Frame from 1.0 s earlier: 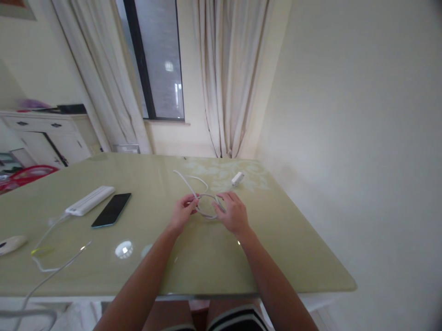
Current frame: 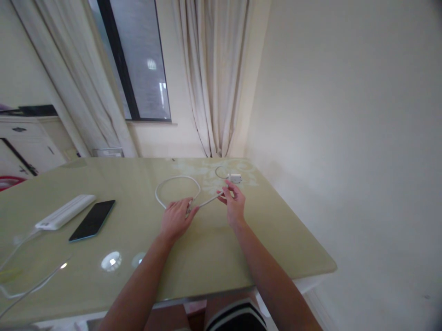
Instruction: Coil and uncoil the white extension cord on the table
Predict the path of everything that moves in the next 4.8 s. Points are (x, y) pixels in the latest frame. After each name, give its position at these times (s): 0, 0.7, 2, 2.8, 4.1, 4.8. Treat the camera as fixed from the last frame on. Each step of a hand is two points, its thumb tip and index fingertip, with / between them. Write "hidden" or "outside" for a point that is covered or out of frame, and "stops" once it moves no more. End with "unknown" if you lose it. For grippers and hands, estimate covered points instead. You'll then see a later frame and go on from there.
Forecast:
white extension cord: (199, 192) (193, 197) (197, 197) (172, 199) (184, 198) (186, 199)
left hand: (194, 205)/(191, 201) (170, 196)/(175, 198) (164, 194)/(165, 189) (140, 196)/(142, 191) (202, 204)/(201, 199) (200, 203)/(202, 200)
right hand: (224, 187)/(225, 182) (191, 216)/(197, 217) (202, 208)/(202, 209) (209, 207)/(206, 199) (205, 198)/(205, 194) (209, 201)/(209, 194)

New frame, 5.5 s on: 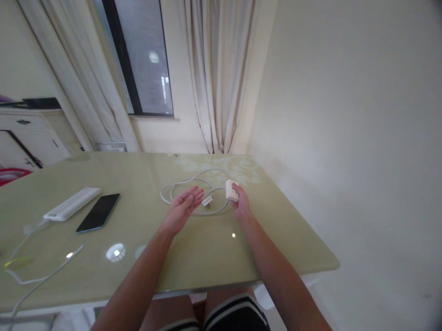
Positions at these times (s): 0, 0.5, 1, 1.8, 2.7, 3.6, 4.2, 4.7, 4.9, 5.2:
white extension cord: (204, 193) (214, 191) (211, 197) (204, 197) (208, 196) (208, 198) (203, 200) (196, 186) (198, 178) (199, 170)
left hand: (195, 195)/(197, 188) (196, 203)/(195, 198) (178, 199)/(171, 183) (166, 187)/(170, 187) (181, 190)/(176, 184) (186, 191)/(186, 191) (178, 199)/(171, 191) (183, 183)/(179, 192) (189, 166)/(189, 167) (193, 157)/(195, 157)
right hand: (232, 184)/(231, 184) (253, 178)/(250, 178) (257, 179)/(255, 180) (248, 192)/(259, 184) (223, 189)/(221, 184) (208, 203)/(210, 200) (236, 187)/(238, 184) (233, 139)/(233, 136) (222, 143)/(221, 141) (196, 173)/(190, 166)

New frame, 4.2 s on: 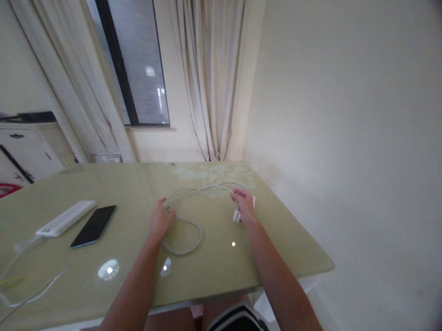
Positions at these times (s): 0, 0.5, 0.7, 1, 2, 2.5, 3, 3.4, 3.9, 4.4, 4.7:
white extension cord: (200, 208) (193, 194) (195, 186) (195, 178) (208, 177) (203, 174) (188, 184) (204, 174) (202, 179) (204, 180) (215, 166)
left hand: (175, 208)/(168, 200) (180, 192)/(176, 201) (185, 175)/(185, 175) (189, 166)/(191, 166) (184, 165)/(183, 167) (171, 159)/(170, 162) (188, 164)/(184, 175) (202, 166)/(199, 179) (209, 182)/(207, 185) (207, 172)/(205, 180) (205, 178)/(206, 172)
right hand: (232, 194)/(234, 190) (226, 149)/(226, 145) (216, 153)/(215, 151) (192, 181)/(187, 175) (255, 145)/(253, 143) (253, 146)/(249, 145) (199, 173)/(201, 180) (214, 151)/(213, 160) (202, 160)/(202, 163) (208, 156)/(210, 170) (239, 143)/(235, 160)

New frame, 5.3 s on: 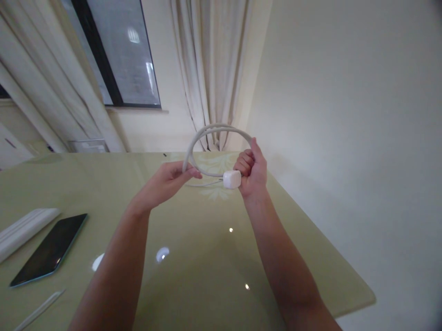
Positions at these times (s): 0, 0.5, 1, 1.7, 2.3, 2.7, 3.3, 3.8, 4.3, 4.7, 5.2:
white extension cord: (217, 160) (226, 149) (211, 155) (198, 145) (144, 156) (212, 190) (211, 177) (153, 161) (132, 179) (191, 194) (177, 182)
left hand: (198, 173)/(199, 176) (223, 187)/(220, 164) (227, 188)/(231, 173) (174, 155)/(193, 168) (68, 111)/(101, 156) unknown
right hand: (256, 135)/(254, 161) (250, 142)/(250, 166) (240, 142)/(238, 169) (210, 156)/(197, 160) (190, 196)/(193, 198) (226, 174)/(235, 172) (227, 154)/(227, 149) (247, 159)/(242, 153) (246, 159)/(250, 162) (232, 165)/(230, 155) (256, 142)/(258, 143)

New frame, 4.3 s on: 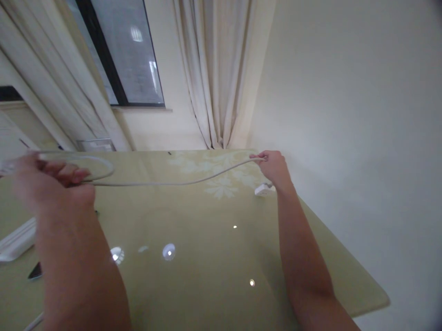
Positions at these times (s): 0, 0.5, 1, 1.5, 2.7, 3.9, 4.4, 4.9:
white extension cord: (138, 177) (197, 192) (183, 179) (170, 172) (214, 181) (196, 190) (211, 185) (230, 183)
right hand: (252, 156)/(256, 159) (238, 162)/(236, 152) (263, 139)/(264, 140) (270, 128)/(258, 128) (253, 131)/(245, 121) (271, 121)/(266, 150) (255, 133)/(245, 145) (298, 133)/(270, 129)

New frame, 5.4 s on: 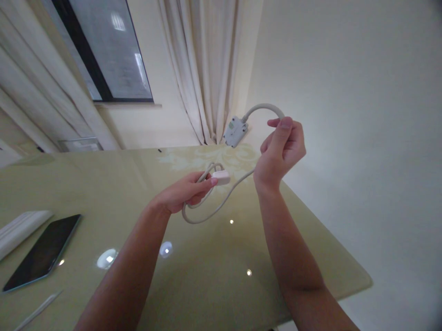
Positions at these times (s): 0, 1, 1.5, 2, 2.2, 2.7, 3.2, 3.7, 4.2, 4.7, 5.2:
white extension cord: (222, 172) (207, 171) (196, 184) (188, 173) (163, 155) (132, 151) (193, 164) (188, 164) (191, 164) (216, 177) hidden
left hand: (219, 181)/(209, 187) (237, 192)/(225, 202) (189, 149)/(197, 168) unknown
right hand: (290, 121)/(263, 121) (239, 143)/(218, 152) (208, 161)/(209, 174) (146, 226)/(153, 216) (150, 209)/(141, 205) (163, 181)/(132, 227) (214, 156)/(195, 162) (226, 150)/(201, 161) (210, 148)/(203, 157) (225, 155)/(227, 168) unknown

